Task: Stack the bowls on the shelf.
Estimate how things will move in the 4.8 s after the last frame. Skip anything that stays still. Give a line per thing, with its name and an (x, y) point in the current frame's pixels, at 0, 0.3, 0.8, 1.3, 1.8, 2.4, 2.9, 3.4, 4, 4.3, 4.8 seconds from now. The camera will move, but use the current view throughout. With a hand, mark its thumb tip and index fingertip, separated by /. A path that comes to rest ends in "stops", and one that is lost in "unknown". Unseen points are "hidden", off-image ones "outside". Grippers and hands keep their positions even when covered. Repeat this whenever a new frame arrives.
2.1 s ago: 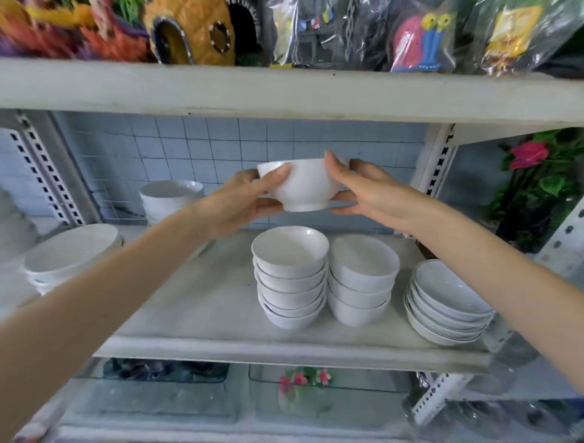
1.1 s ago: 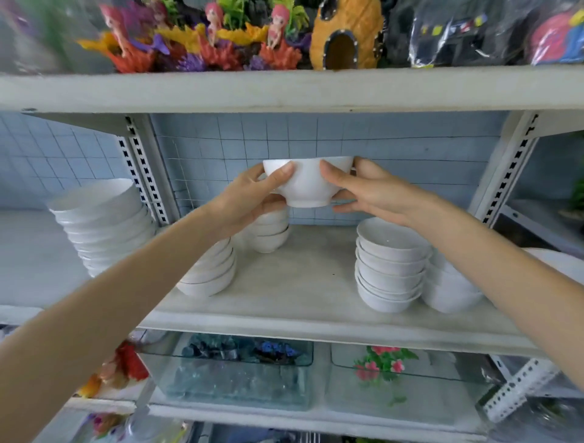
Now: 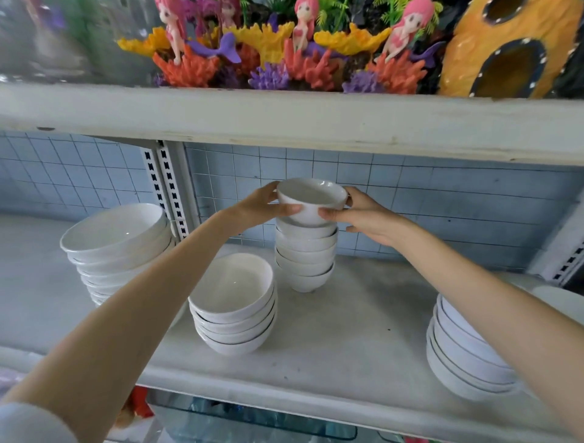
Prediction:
left hand: (301, 207)/(294, 184) (296, 215)/(292, 194) (298, 216)/(293, 196) (290, 203)/(289, 205) (272, 215)/(278, 209) (273, 225)/(286, 215) (274, 232)/(287, 217) (273, 234)/(282, 223) (223, 269)/(196, 231) (230, 335)/(185, 276) (242, 359)/(203, 285)
right hand: (315, 208)/(326, 191) (311, 216)/(322, 199) (312, 222)/(317, 211) (317, 196)/(321, 210) (330, 195)/(332, 207) (322, 202)/(330, 208) (325, 207)/(331, 210) (336, 211)/(333, 215) (314, 269)/(323, 244) (247, 343)/(268, 273) (244, 355)/(263, 269)

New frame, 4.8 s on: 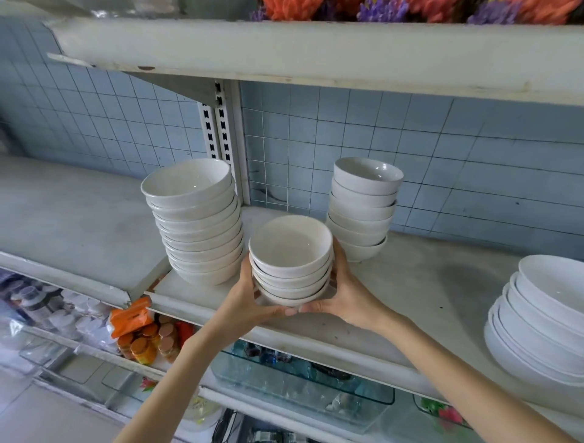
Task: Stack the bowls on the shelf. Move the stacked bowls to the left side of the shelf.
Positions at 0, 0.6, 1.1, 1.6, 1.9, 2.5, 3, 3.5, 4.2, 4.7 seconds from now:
stack of four cream bowls: (291, 259) (307, 242) (360, 269) (500, 314) outside (187, 368) outside outside outside outside
left hand: (298, 314)/(263, 242) (306, 303)/(272, 222) (356, 356)/(322, 248) outside/(423, 270) unknown
right hand: (300, 311)/(321, 233) (311, 301)/(345, 214) (373, 365)/(423, 247) outside unknown

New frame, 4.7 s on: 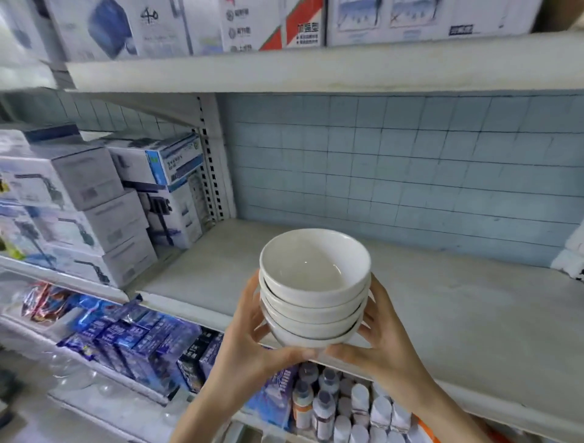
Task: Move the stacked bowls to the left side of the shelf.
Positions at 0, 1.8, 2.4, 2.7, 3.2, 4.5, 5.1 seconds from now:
stack of four cream bowls: (315, 286) (236, 209) (236, 209) (236, 209) (236, 209) hidden hidden
left hand: (323, 363)/(276, 263) (229, 238)/(221, 210) (203, 221)/(209, 215) (215, 241)/(225, 232) (267, 274)/(265, 255) outside outside
right hand: (325, 357)/(354, 265) (231, 233)/(245, 197) (251, 228)/(294, 219) (297, 276)/(359, 274) outside unknown

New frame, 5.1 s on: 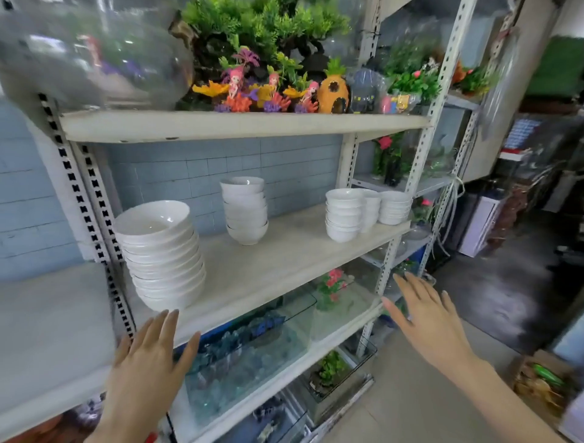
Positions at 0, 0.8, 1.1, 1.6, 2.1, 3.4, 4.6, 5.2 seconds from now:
white ceramic bowl: (242, 185) (242, 185) (242, 185) (245, 184) (244, 184) (268, 190) (197, 253) outside
short stack of white bowls: (244, 200) (244, 200) (244, 200) (246, 205) (246, 206) (269, 219) (211, 294) outside
left hand: (196, 348)/(169, 341) (265, 244)/(243, 231) (261, 230)/(236, 218) (261, 207)/(230, 187) (262, 208)/(230, 193) (286, 227)/(247, 201) (252, 301)/(156, 271) outside
right hand: (385, 295)/(397, 280) (324, 233)/(323, 217) (295, 221)/(293, 207) (257, 202)/(258, 184) (257, 204)/(251, 187) (284, 222)/(279, 190) (241, 296)/(204, 240) outside

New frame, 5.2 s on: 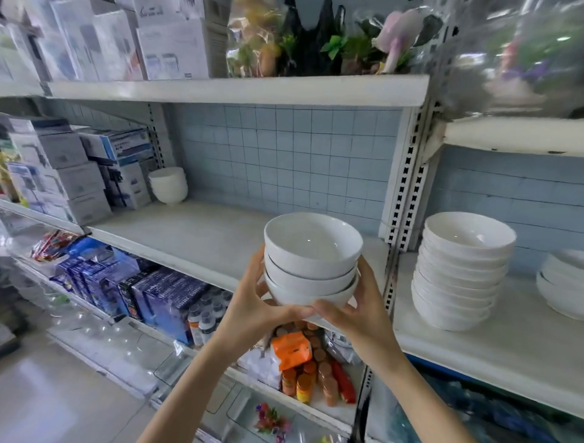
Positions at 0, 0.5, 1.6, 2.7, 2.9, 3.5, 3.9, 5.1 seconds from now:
white ceramic bowl: (313, 245) (231, 200) (133, 179) (182, 181) (192, 182) (183, 178) (183, 178) hidden
short stack of white bowls: (311, 287) (230, 229) (130, 200) (180, 197) (190, 199) (182, 194) (182, 194) hidden
left hand: (317, 315)/(283, 241) (228, 241)/(220, 207) (126, 210)/(138, 181) (178, 203)/(181, 180) (186, 206)/(184, 183) (168, 201)/(174, 187) (149, 182)/(157, 175) (225, 247)/(246, 238)
right hand: (313, 300)/(339, 244) (225, 233)/(255, 203) (113, 201)/(153, 185) (172, 204)/(200, 186) (190, 209)/(205, 188) (191, 197)/(209, 183) (179, 198)/(216, 207) (281, 356)/(356, 363)

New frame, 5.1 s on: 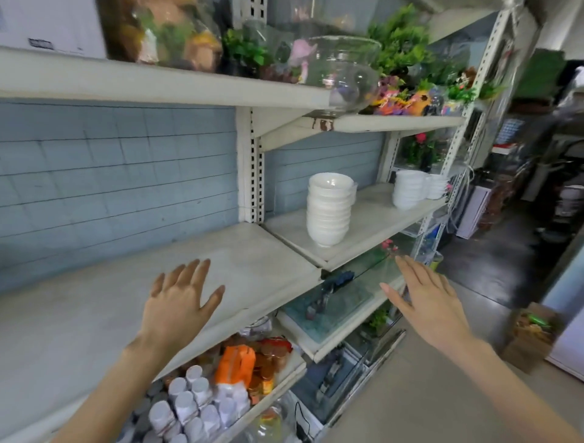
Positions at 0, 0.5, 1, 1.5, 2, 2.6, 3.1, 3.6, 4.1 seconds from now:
stack of three white bowls: (353, 192) (353, 192) (353, 192) (353, 192) (353, 192) (346, 189) (339, 193) (345, 186) (367, 182)
left hand: (223, 286)/(201, 274) (307, 244)/(285, 241) (315, 238)/(299, 230) (364, 238)/(345, 244) (395, 207)/(370, 200) (362, 195)/(330, 188) (349, 206)/(325, 188) (360, 197)/(333, 180) (379, 197)/(357, 173)
right hand: (383, 284)/(399, 254) (425, 246)/(434, 233) (416, 220)/(421, 214) (427, 214)/(422, 202) (405, 200)/(397, 191) (368, 190)/(356, 181) (352, 201)/(344, 178) (356, 200)/(349, 175) (381, 194)/(369, 172)

